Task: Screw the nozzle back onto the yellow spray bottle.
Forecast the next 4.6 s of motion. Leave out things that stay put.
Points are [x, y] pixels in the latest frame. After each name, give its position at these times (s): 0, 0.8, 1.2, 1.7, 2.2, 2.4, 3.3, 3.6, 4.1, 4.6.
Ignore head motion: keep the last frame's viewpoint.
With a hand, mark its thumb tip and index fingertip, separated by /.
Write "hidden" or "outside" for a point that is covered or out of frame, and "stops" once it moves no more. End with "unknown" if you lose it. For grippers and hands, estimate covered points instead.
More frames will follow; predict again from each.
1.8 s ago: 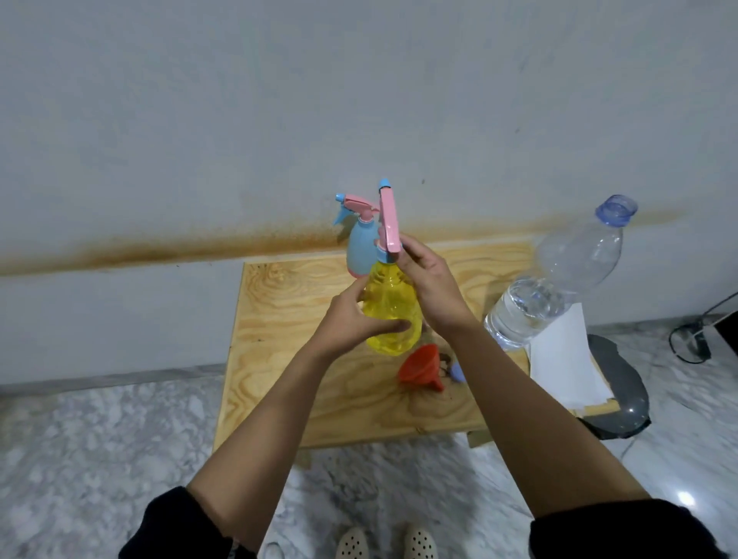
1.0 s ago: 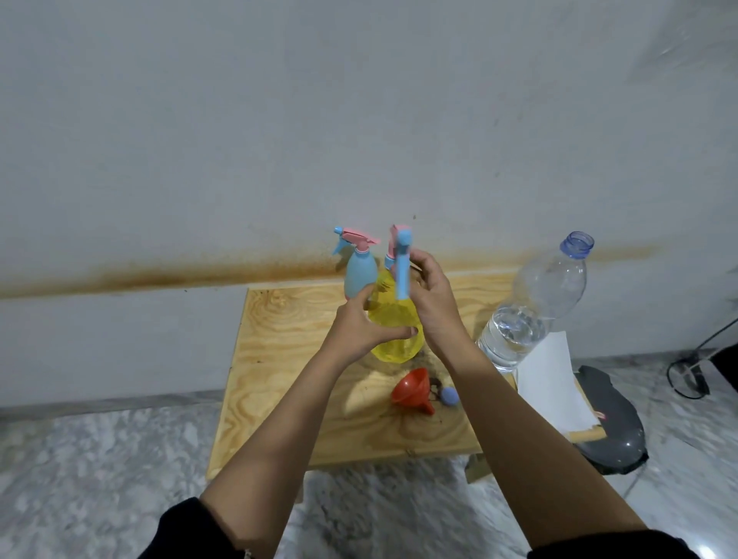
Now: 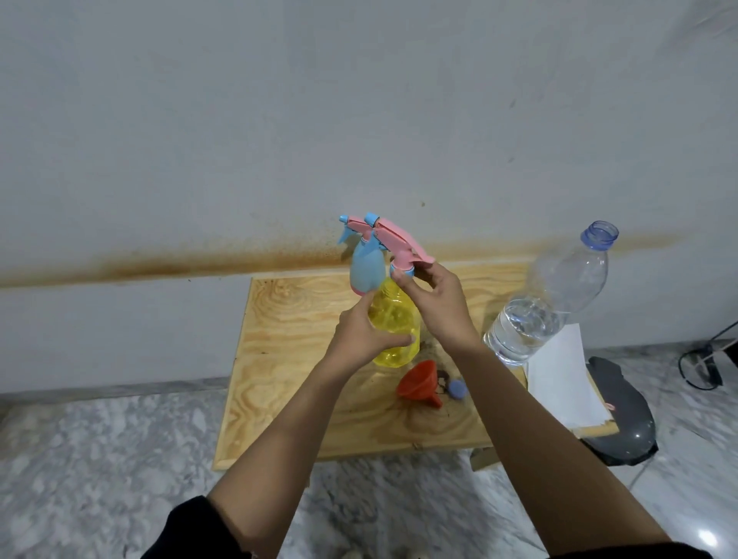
yellow spray bottle: [394, 323] [407, 346] [390, 397] [365, 453] [364, 463] [367, 462] [378, 421] [404, 381] [427, 292] [423, 258]
pink and blue spray nozzle: [398, 242] [414, 258] [375, 304] [337, 361] [332, 372] [334, 371] [347, 340] [385, 294] [425, 229] [426, 222]
left hand: [416, 335]/[391, 294] [436, 357]/[397, 299] [410, 399]/[381, 356] [379, 444]/[336, 403] [377, 451]/[337, 412] [379, 450]/[343, 415] [392, 417]/[348, 384] [425, 382]/[387, 343] [436, 314]/[419, 269] [435, 284]/[423, 257]
right hand: [395, 270]/[396, 255] [400, 280]/[406, 275] [366, 316]/[368, 293] [328, 363]/[333, 381] [324, 370]/[329, 388] [326, 372]/[331, 387] [343, 361]/[349, 357] [377, 314]/[380, 313] [424, 262]/[420, 245] [416, 263]/[428, 243]

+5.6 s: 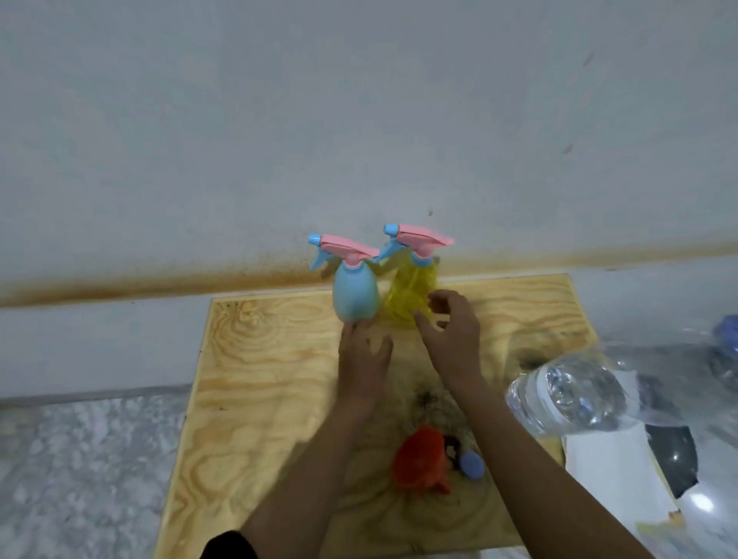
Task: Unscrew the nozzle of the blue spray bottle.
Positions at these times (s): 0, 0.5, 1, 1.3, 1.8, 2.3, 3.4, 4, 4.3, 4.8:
blue spray bottle: [355, 293] [351, 293] [352, 309] [354, 351] [396, 408] [395, 404] [382, 409] [369, 420] [353, 429] [341, 433]
pink and blue spray nozzle: [346, 249] [347, 250] [350, 265] [354, 288] [392, 322] [401, 327] [382, 304] [394, 245] [399, 209] [373, 353]
left hand: [387, 336]/[374, 320] [373, 321]/[344, 282] [364, 316]/[345, 292] [385, 375]/[348, 327] [418, 422]/[389, 364] [416, 423]/[381, 359] [402, 415]/[352, 345] [392, 431]/[342, 362] [378, 435]/[328, 375] [370, 444]/[320, 391]
right hand: [416, 313]/[428, 295] [348, 283]/[361, 266] [347, 288]/[357, 277] [351, 319]/[365, 305] [390, 356]/[392, 350] [405, 352]/[393, 344] [370, 343]/[376, 327] [391, 291]/[400, 269] [401, 261]/[417, 237] [385, 377]/[390, 359]

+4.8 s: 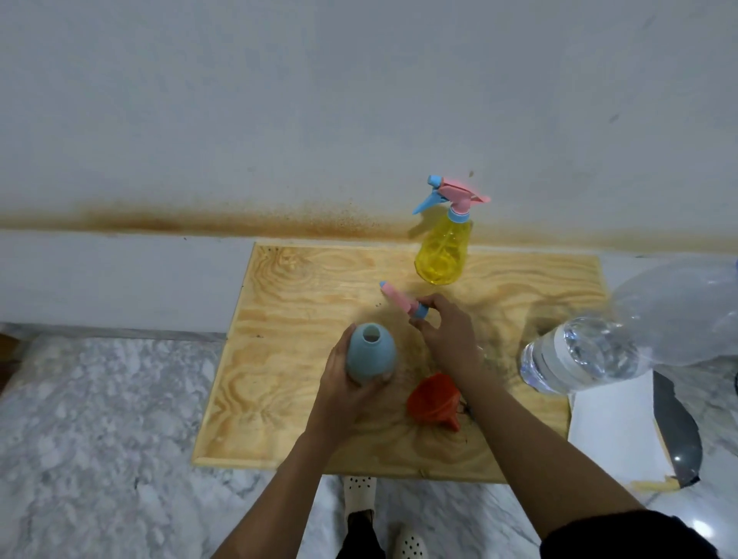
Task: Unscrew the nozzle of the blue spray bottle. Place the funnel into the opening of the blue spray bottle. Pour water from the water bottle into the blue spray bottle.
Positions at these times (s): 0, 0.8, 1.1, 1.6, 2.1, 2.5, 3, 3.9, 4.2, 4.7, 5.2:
blue spray bottle: [371, 354] [374, 356] [374, 353] [372, 354] [371, 362] [364, 367] [362, 367] [373, 364] stops
pink and blue spray nozzle: [401, 300] [402, 316] stops
red plastic funnel: [434, 402] [434, 402] [437, 392] [441, 377] [385, 306] [373, 324] stops
clear plastic water bottle: [632, 334] [632, 334] [632, 334] [632, 334] [632, 334] [632, 334] [632, 334] [632, 334] [669, 333] [640, 318] [618, 282]
left hand: [393, 372]/[352, 323] [395, 377]/[360, 326] [389, 369]/[357, 320] [386, 365]/[355, 315] [384, 367]/[362, 321] [380, 368]/[367, 338] [378, 369]/[368, 338] [576, 383]/[542, 321] outside [730, 335]/[692, 233] outside/[676, 144]
right hand: [411, 321]/[416, 306] [423, 333]/[440, 313] [408, 405]/[454, 359] [408, 390]/[459, 358] [346, 333]/[418, 276] [339, 351]/[400, 294] [343, 351]/[406, 291] [558, 427]/[621, 409] [577, 375]/[661, 348] [563, 353]/[648, 325] [552, 351]/[652, 274]

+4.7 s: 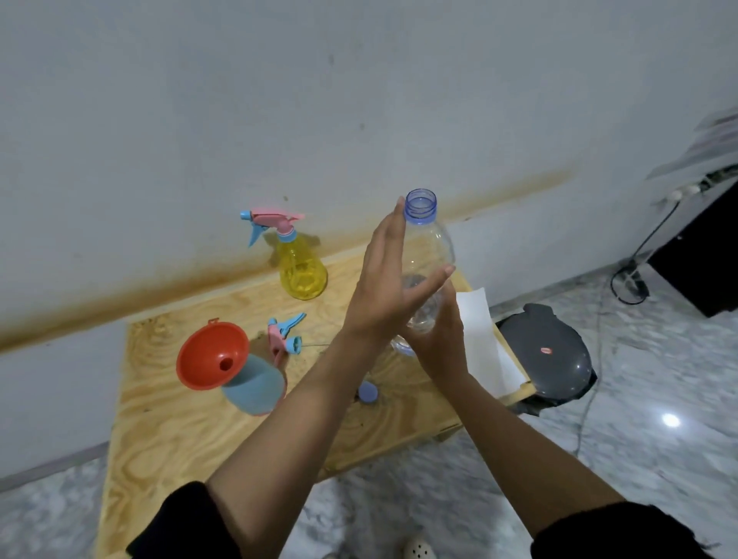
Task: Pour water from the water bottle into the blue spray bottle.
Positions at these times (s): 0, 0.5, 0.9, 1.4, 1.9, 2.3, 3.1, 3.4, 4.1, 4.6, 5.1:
clear plastic water bottle: [423, 271] [355, 253] [314, 343] [354, 374] [364, 368] [369, 352] [369, 345] [367, 344] [354, 351] [384, 292] [414, 284]
left hand: [447, 262]/[401, 200] [372, 231]/[294, 154] [279, 312]/[217, 273] [292, 360]/[249, 340] [277, 353]/[251, 339] [280, 342]/[258, 338] [278, 342]/[259, 346] [277, 342]/[256, 346] [303, 319]/[259, 299] [395, 269]/[340, 219] [436, 270]/[389, 214]
right hand: [389, 319]/[442, 273] [348, 320]/[386, 237] [334, 387]/[336, 302] [387, 417]/[355, 334] [389, 404]/[344, 325] [396, 392]/[346, 313] [398, 387]/[343, 310] [397, 384]/[340, 309] [377, 394]/[355, 308] [372, 353]/[405, 270] [378, 333]/[430, 267]

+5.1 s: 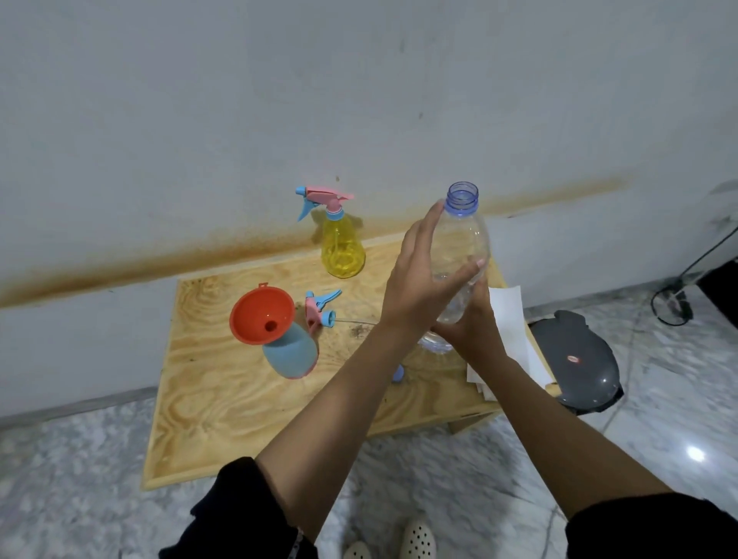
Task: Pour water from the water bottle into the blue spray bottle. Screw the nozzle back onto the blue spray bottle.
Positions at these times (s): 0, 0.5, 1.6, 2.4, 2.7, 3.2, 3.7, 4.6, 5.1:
pink and blue spray nozzle: [318, 311] [318, 311] [318, 311] [318, 311] [318, 311] [318, 311] [318, 311] [273, 265] [266, 219]
red plastic funnel: [262, 316] [262, 316] [239, 325] [234, 307] [318, 332] [334, 341] [309, 354] stops
left hand: [482, 258]/[443, 199] [489, 279]/[454, 210] [294, 365]/[260, 339] [293, 348]/[276, 328] [296, 348]/[272, 328] [305, 348]/[275, 324] [304, 352]/[271, 326] stops
right hand: [414, 314]/[471, 257] [431, 335]/[474, 290] [241, 349]/[290, 281] [259, 321]/[295, 257] [332, 346]/[364, 295] [360, 358]/[373, 305] [322, 323]/[330, 296] [282, 283]/[280, 269] [261, 253]/[250, 236]

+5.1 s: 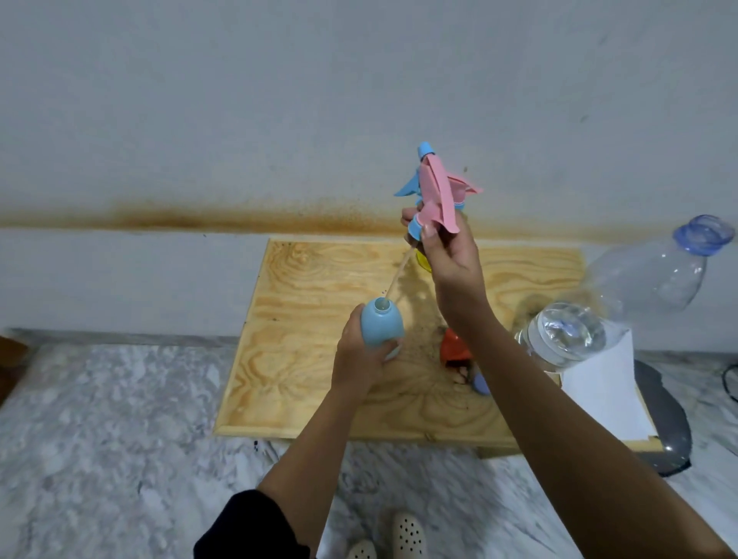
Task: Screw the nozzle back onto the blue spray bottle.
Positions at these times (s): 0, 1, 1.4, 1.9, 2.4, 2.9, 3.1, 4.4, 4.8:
blue spray bottle: [382, 325] [378, 330] [385, 327] [404, 315] [421, 319] [413, 336] [410, 344] [421, 384] [406, 440]
pink and blue spray nozzle: [435, 192] [388, 286] [398, 283] [413, 248] [416, 250] [415, 260] [413, 271] [422, 286] [390, 344]
left hand: [400, 340]/[377, 306] [403, 340]/[367, 311] [406, 340]/[377, 305] [432, 335]/[402, 299] [446, 341]/[416, 301] [434, 361]/[412, 313] [430, 371]/[412, 320] [446, 414]/[393, 328] [429, 467]/[374, 391]
right hand: [424, 227]/[417, 206] [373, 310]/[381, 292] [376, 308]/[386, 287] [402, 283]/[402, 264] [418, 278]/[423, 250] [406, 292]/[404, 275] [414, 299]/[405, 282] [410, 307]/[412, 292] [372, 349]/[369, 365]

